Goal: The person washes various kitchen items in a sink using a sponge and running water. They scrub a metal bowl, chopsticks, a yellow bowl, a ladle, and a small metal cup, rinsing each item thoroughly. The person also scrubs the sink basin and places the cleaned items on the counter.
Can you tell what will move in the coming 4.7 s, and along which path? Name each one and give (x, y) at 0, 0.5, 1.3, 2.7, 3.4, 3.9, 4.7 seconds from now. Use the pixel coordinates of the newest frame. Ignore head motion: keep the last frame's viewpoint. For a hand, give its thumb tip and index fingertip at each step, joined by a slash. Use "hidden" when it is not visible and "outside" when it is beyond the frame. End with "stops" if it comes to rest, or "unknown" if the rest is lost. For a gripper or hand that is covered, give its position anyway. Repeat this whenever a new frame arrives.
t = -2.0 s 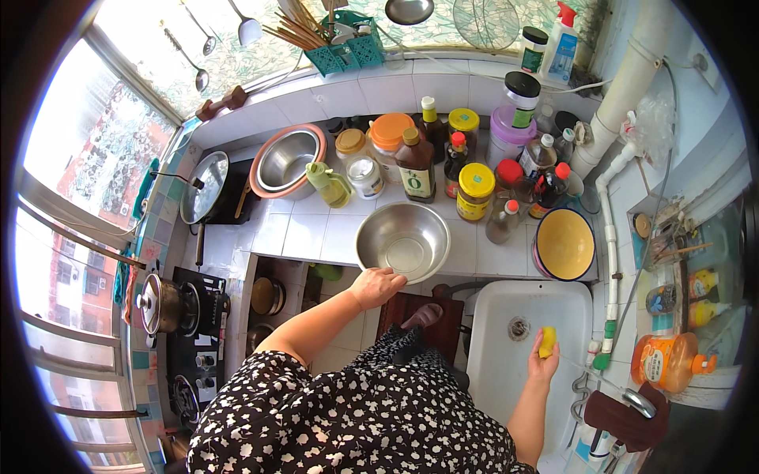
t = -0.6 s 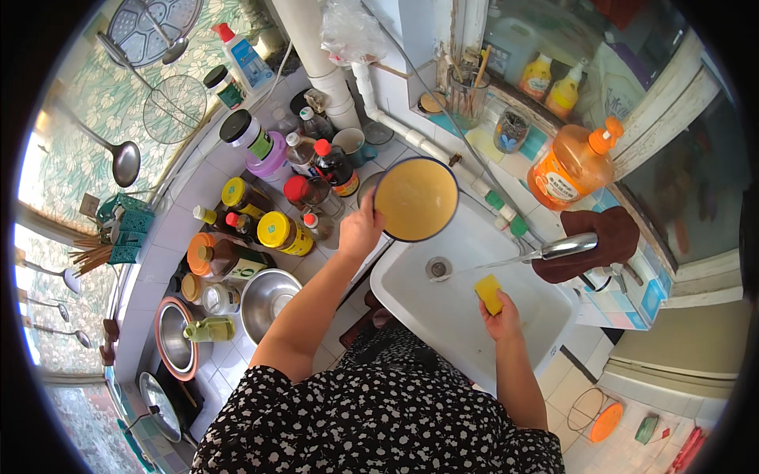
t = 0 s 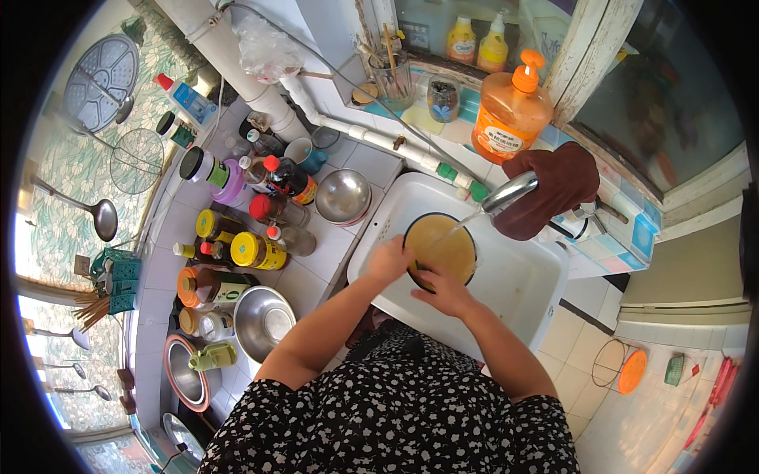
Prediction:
yellow enamel bowl with dark rim: (440, 251) (437, 239) (427, 252) (441, 276) (419, 259) (413, 234) (396, 258)
yellow sponge: (417, 268) (417, 271) (416, 275) (450, 249) hidden hidden (474, 265)
left hand: (406, 249)/(403, 248) (402, 247)/(429, 241) (396, 236)/(412, 239) (432, 265)/(429, 268) (393, 240)/(404, 239) (432, 260)/(434, 251) (377, 257)/(387, 251)
right hand: (419, 291)/(416, 272) (418, 274)/(419, 269) (413, 302)/(412, 285) (448, 267)/(449, 244) (449, 236)/(437, 234) (436, 239)/(423, 244) (474, 247)/(476, 251)

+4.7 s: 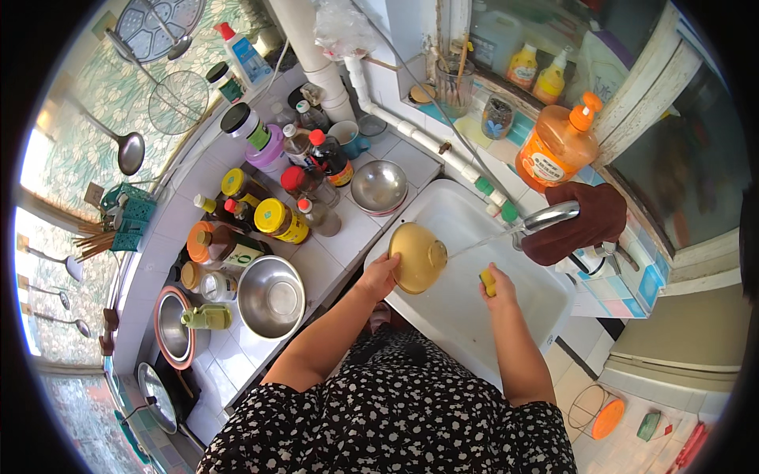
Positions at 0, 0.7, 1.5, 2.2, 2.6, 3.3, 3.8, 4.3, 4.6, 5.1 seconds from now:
yellow enamel bowl with dark rim: (417, 257) (264, 295) (269, 300) stops
pink bowl with steel interior: (379, 187) (379, 187) (379, 187) (391, 192) (443, 259) (444, 258) (442, 270) (443, 277) (448, 281) (436, 283)
yellow sponge: (487, 281) (454, 261) (458, 263) (462, 272) (462, 261) (422, 272) (441, 272) (458, 272) (472, 267) (438, 241)
left hand: (400, 252)/(409, 249) (291, 320)/(289, 314) (352, 241)/(339, 231) (364, 203)/(358, 180) (418, 252)/(418, 232) (427, 256)/(417, 241) (428, 256)/(436, 250) (428, 248)/(427, 252) (438, 272)/(439, 269) (437, 266)/(443, 267)
right hand: (492, 263)/(492, 268) (462, 253)/(451, 252) (466, 260)/(454, 256) (473, 269)/(469, 262) (462, 274)/(466, 257) (422, 285)/(422, 280) (456, 266)/(444, 257) (461, 285)/(457, 273) (467, 277)/(461, 266) (442, 254)/(442, 243)

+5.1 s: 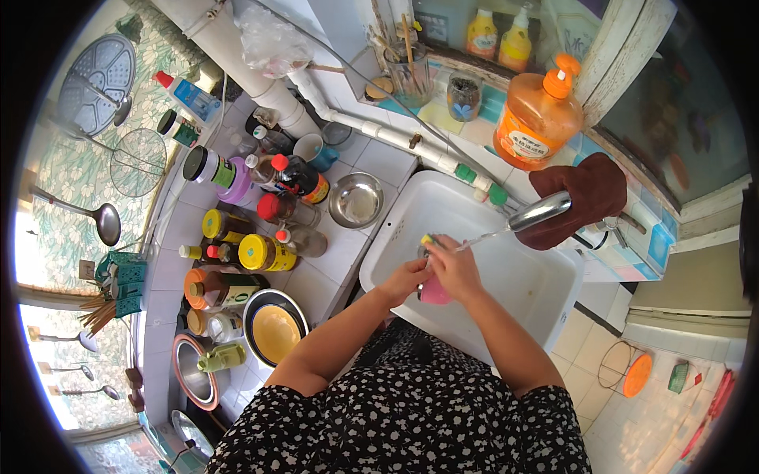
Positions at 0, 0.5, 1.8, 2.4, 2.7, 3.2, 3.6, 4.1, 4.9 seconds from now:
pink bowl with steel interior: (435, 284) (437, 244) (446, 264) (282, 299) (269, 332) stops
small stainless steel bowl: (356, 200) (356, 200) (356, 200) (356, 200) (356, 200) (356, 200) (372, 209) (435, 268) (448, 256)
yellow sponge: (428, 242) (438, 280) hidden (443, 255) (439, 252) (455, 260) (480, 275) (499, 281) (435, 267)
left hand: (432, 268)/(440, 266) (423, 247)/(433, 244) (433, 268)/(440, 267) (307, 321)/(301, 321) (293, 345)/(291, 345) (349, 253)/(345, 251) (373, 230)/(369, 228) (416, 274)/(415, 261) (433, 248)/(420, 242)
right hand: (435, 255)/(433, 243) (466, 252)/(446, 244) (480, 252)/(459, 252) (466, 239)/(443, 245) (459, 238)/(438, 244) (475, 250)/(457, 249) (497, 270)/(485, 263) (513, 278)/(505, 270) (442, 273)/(441, 257)

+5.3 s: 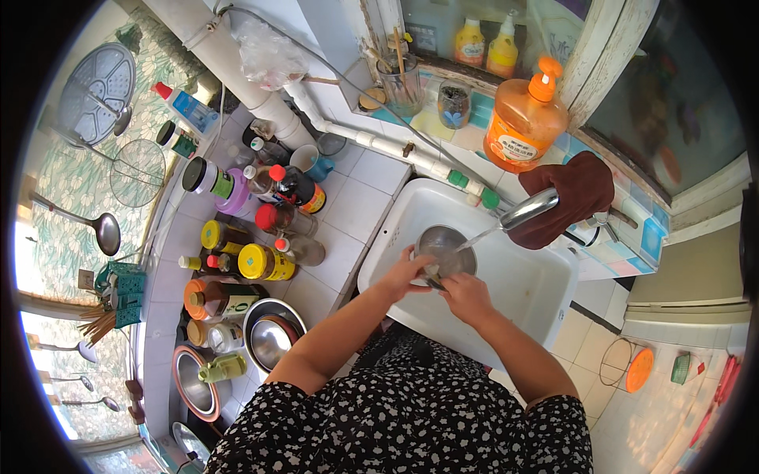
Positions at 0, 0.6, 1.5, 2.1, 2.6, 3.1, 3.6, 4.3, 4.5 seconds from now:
small stainless steel bowl: (445, 256) (448, 279) (451, 277) (438, 285) (427, 256) (440, 271) (441, 243) (437, 260) (445, 257)
yellow sponge: (433, 281) (441, 271) (452, 256) (427, 236) (463, 245) (447, 229) (443, 279) hidden hidden
left hand: (433, 257)/(421, 251) (429, 266)/(438, 252) (436, 277)/(434, 278) (428, 265)/(436, 264) (395, 246)/(413, 240) (412, 256)/(427, 254) (435, 255)/(439, 249) (428, 264)/(430, 257) (414, 279)/(416, 275)
right hand: (443, 293)/(441, 286) (458, 265)/(443, 257) (457, 259)/(454, 253) (429, 252)/(426, 240) (463, 254)/(461, 242) (448, 237)/(442, 233) (461, 259)/(444, 254) (455, 272)/(450, 266) (462, 269)/(458, 262)

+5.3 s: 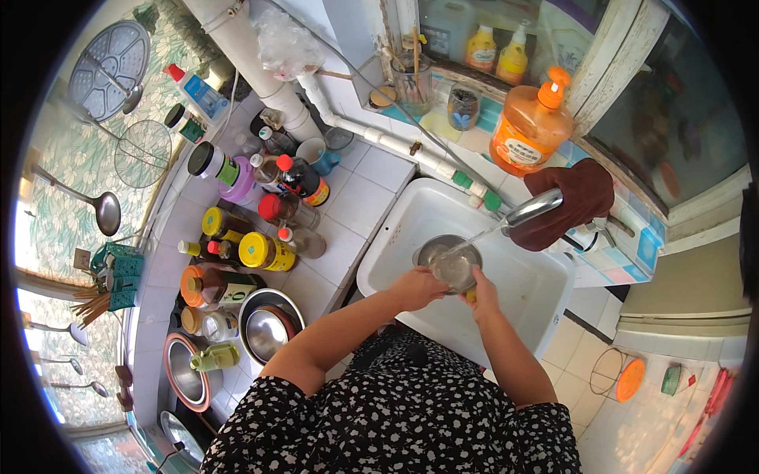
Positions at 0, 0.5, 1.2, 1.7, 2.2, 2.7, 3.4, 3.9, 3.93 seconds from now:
small stainless steel bowl: (451, 264) (438, 279) (417, 245) (422, 249) (435, 259) (424, 242) (424, 244) (420, 251) (418, 247)
yellow sponge: (471, 295) (461, 255) (452, 273) (469, 273) (540, 278) (599, 250) (571, 268) (514, 296) (515, 295)
left hand: (440, 297)/(443, 291) (426, 267)/(438, 269) (395, 238)/(413, 231) (400, 240)/(419, 234) (419, 245)/(434, 242) (405, 229)/(425, 224) (405, 230)/(424, 226) (398, 241)/(414, 239) (396, 237)/(413, 235)
right hand: (473, 271)/(467, 272) (452, 275)/(458, 257) (461, 260)/(454, 258) (471, 254)/(469, 249) (553, 254)/(545, 257) (614, 236)/(610, 233) (590, 255)/(584, 251) (523, 283)/(516, 286) (524, 281)/(516, 285)

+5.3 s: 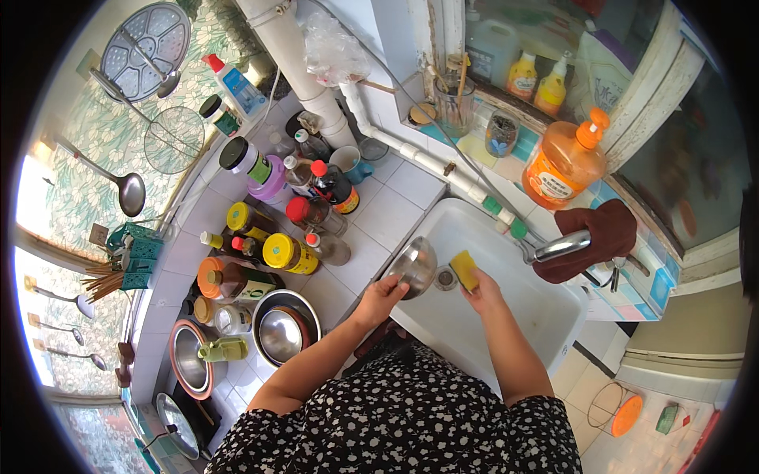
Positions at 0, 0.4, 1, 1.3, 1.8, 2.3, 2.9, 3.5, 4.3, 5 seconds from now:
large stainless steel bowl: (286, 328) (286, 328) (286, 328) (286, 328) (286, 328) (297, 325) (287, 331) (300, 325) (298, 334) (373, 273)
yellow enamel bowl with dark rim: (285, 332) (285, 332) (285, 332) (285, 332) (285, 332) (296, 328) (283, 334) (299, 329) (332, 310) (503, 322)
pink bowl with steel interior: (280, 335) (280, 335) (280, 335) (280, 335) (280, 335) (292, 330) (282, 337) (295, 333) (331, 310) (505, 324)
small stainless steel bowl: (412, 268) (377, 276) (436, 280) (489, 296) (496, 293) (439, 292) (291, 320) (305, 323) (353, 298) (524, 325)
yellow sponge: (465, 270) (408, 216) (399, 216) (399, 216) (399, 216) (399, 216) (399, 216) (399, 216) (399, 216) hidden
left hand: (406, 285)/(409, 284) (376, 307)/(376, 300) (423, 318)/(431, 310) (447, 310)/(452, 291) (296, 334)/(281, 335) (294, 358)/(291, 352) (259, 341)/(257, 333) (273, 344)/(276, 339) (289, 360)/(291, 357) (331, 308)/(314, 271)
right hand: (473, 267)/(469, 266) (413, 220)/(417, 221) (467, 276)/(453, 278) (502, 311)/(511, 291) (511, 304)/(508, 300) (458, 305)/(455, 302) (308, 313)/(312, 306) (314, 317)/(319, 307) (365, 312)/(362, 304) (523, 350)/(518, 340)

